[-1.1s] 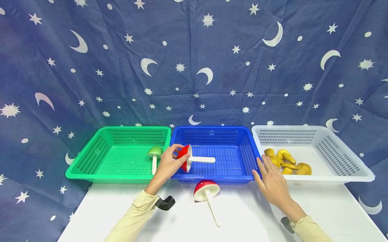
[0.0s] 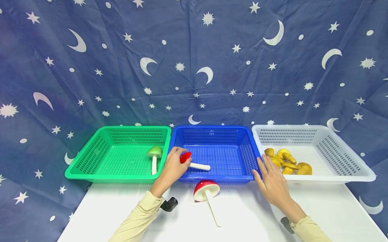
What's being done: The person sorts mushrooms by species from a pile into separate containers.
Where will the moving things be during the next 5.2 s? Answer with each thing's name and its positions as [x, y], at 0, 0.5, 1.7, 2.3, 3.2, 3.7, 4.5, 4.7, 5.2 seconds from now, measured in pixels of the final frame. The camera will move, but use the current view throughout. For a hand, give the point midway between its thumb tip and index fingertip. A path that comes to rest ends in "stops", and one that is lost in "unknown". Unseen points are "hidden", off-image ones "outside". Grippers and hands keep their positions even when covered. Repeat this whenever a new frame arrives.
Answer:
larger red-capped mushroom with long white stem: [208, 194] [208, 194] [208, 194] [207, 193] [204, 193] [204, 193] [207, 180] [207, 171] [209, 156]
left hand: [188, 156] [191, 170] [206, 208] [216, 206] [212, 205] [212, 208] [214, 194] [213, 186] [213, 168]

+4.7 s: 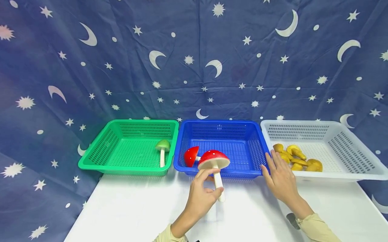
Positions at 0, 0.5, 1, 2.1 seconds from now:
larger red-capped mushroom with long white stem: [215, 166] [217, 151] [219, 143] hidden
left hand: [221, 180] [221, 162] [224, 153] unknown

